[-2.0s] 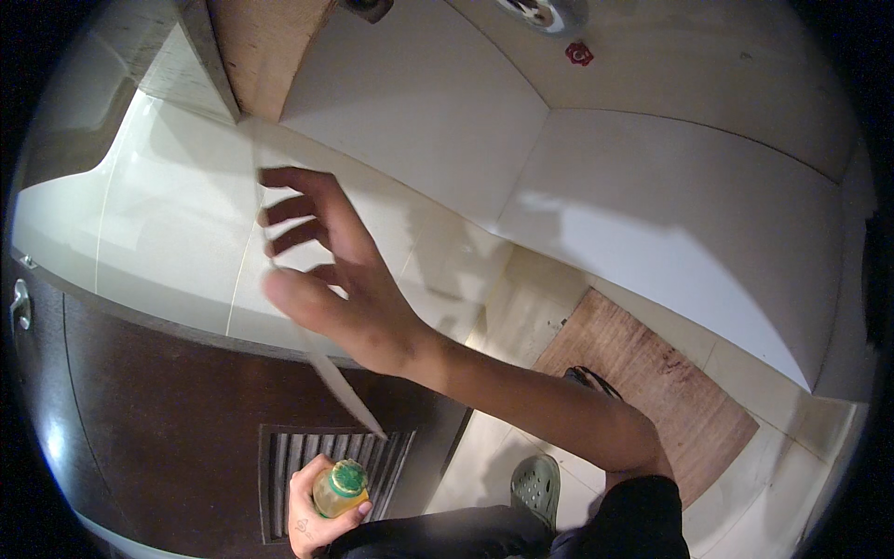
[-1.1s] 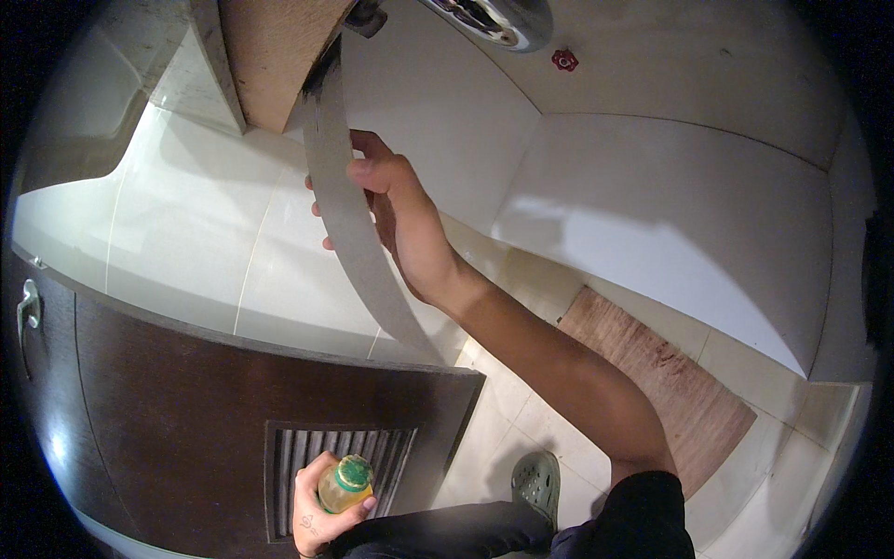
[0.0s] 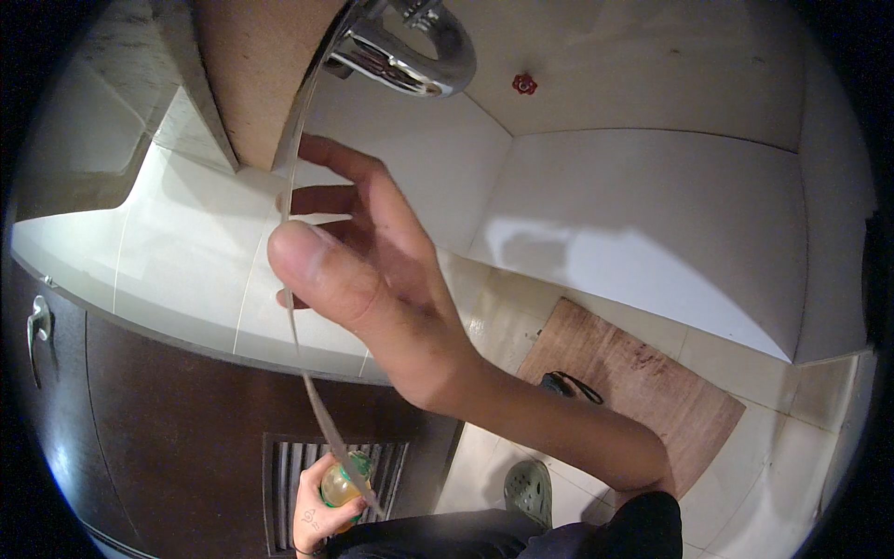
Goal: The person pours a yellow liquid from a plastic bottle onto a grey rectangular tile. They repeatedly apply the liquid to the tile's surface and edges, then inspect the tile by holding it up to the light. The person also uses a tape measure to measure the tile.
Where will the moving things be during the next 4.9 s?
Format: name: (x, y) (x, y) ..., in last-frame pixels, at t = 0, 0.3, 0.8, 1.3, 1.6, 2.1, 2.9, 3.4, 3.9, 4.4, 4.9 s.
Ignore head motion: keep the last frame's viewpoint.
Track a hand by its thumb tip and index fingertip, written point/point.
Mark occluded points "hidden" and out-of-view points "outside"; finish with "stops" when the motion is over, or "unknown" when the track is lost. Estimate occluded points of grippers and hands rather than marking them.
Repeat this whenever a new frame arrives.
grey rectangular tile: (288, 259) (380, 305) (271, 248) (310, 374) (498, 276) (397, 344) (390, 508) (794, 367) hidden hidden (684, 500)
green-capped plastic bottle of yellow liquid: (344, 484) (349, 486) (360, 485) (360, 486) (363, 483) (365, 479) (369, 464) (373, 460) (388, 454) (404, 462) (445, 396)
left hand: (372, 494)/(352, 480) (374, 501)/(356, 479) (390, 498)/(361, 476) (391, 495)/(366, 480) (393, 490)/(367, 477) (395, 484)/(370, 474) (398, 472)/(374, 462) (404, 463)/(379, 454) (423, 461)/(398, 448) (439, 483)/(403, 458) (490, 414)/(465, 370)
right hand: (275, 251)/(307, 159) (378, 357)/(360, 233) (276, 113)/(342, 80) (355, 451)/(318, 267) (572, 227)/(434, 191) (452, 418)/(343, 247) outside/(344, 269) unknown

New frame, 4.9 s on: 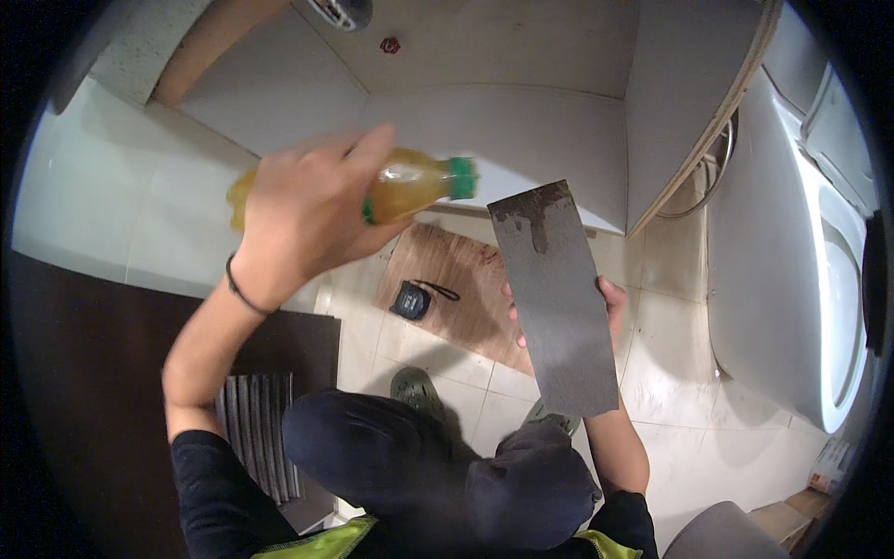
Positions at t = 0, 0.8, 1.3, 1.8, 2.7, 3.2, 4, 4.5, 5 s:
grey rectangular tile: (556, 296) (508, 296) (509, 297) (508, 299) (568, 285) (700, 149) (758, 151) (723, 135) (652, 198)
green-capped plastic bottle of yellow liquid: (356, 189) (398, 148) (411, 147) (404, 149) (359, 164) (340, 223) (336, 226) (325, 228) (352, 233)
left hand: (385, 210)/(374, 156) (419, 175)/(438, 143) (431, 175)/(448, 136) (423, 182)/(445, 138) (378, 188)/(373, 139) (366, 208)/(347, 201) (360, 216)/(342, 205) (354, 217)/(337, 202) (383, 221)/(358, 210)
right hand: (605, 274)/(529, 256) (537, 263)/(474, 257) (535, 265)/(473, 259) (537, 268)/(475, 260) (625, 272)/(542, 238) (771, 134)/(656, 64) (824, 123)/(749, 55) (815, 91)/outside (702, 172)/(612, 129)

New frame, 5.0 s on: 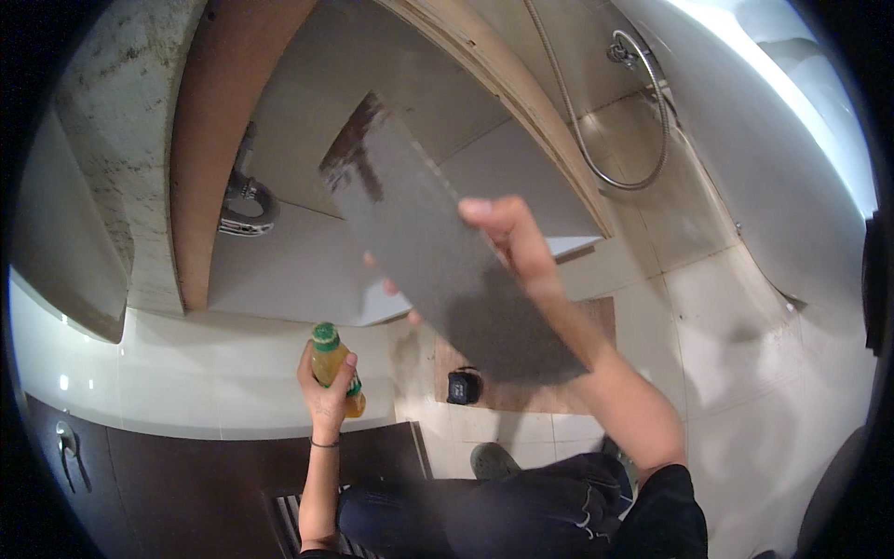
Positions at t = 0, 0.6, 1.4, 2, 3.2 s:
grey rectangular tile: (444, 259) (429, 164) (300, 246) (368, 245) (503, 384)
green-capped plastic bottle of yellow liquid: (334, 370) (344, 374) (344, 378) (343, 382) (345, 418)
left hand: (350, 354)/(335, 352) (362, 362)/(346, 361) (362, 374)/(344, 357) (363, 373)/(344, 371) (355, 409)/(348, 415)
right hand: (463, 193)/(385, 226) (441, 53)/(356, 115) (304, 92)/(262, 130) (382, 161)/(321, 194) (500, 352)/(481, 375)

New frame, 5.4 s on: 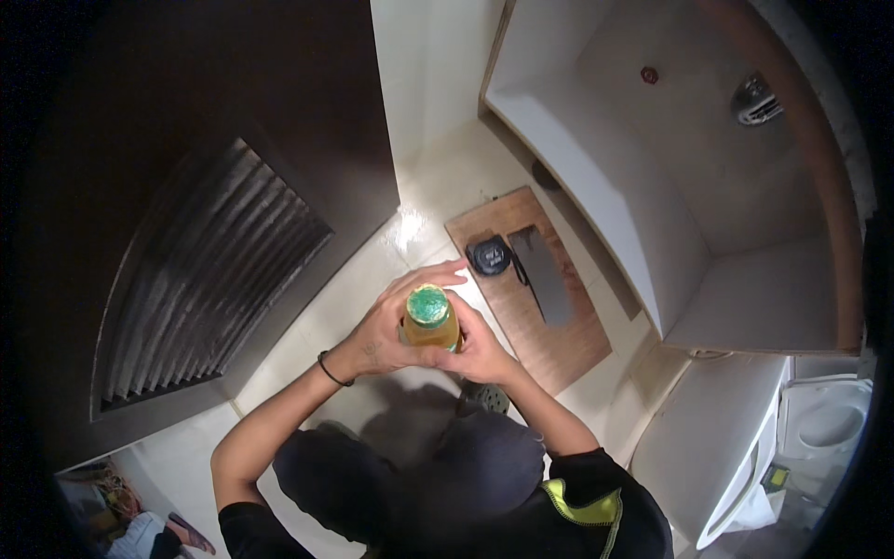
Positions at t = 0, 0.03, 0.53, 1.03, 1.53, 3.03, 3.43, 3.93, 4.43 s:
grey rectangular tile: (541, 275) (541, 275) (538, 270) (559, 279) stops
green-capped plastic bottle of yellow liquid: (429, 323) (425, 328) (377, 332) (451, 317) (509, 281) (517, 272) stops
black tape measure with green tape: (489, 256) (489, 256) (489, 256) (489, 256) (596, 249) (691, 343) (743, 309) (798, 355) (832, 395)
left hand: (457, 351)/(461, 285) (455, 355)/(460, 289) (406, 349)/(409, 318) (463, 342)/(467, 312) (522, 302)/(511, 271) (447, 15)/(478, 31) outside/(593, 7) outside outside
right hand: (420, 365)/(415, 297) (415, 365)/(413, 299) (526, 285)/(562, 251) (507, 298)/(523, 246) (567, 267)/(594, 237) (654, 393)/(654, 340) (706, 354)/(722, 301) (758, 411)/(785, 355) (786, 467)/(812, 431)

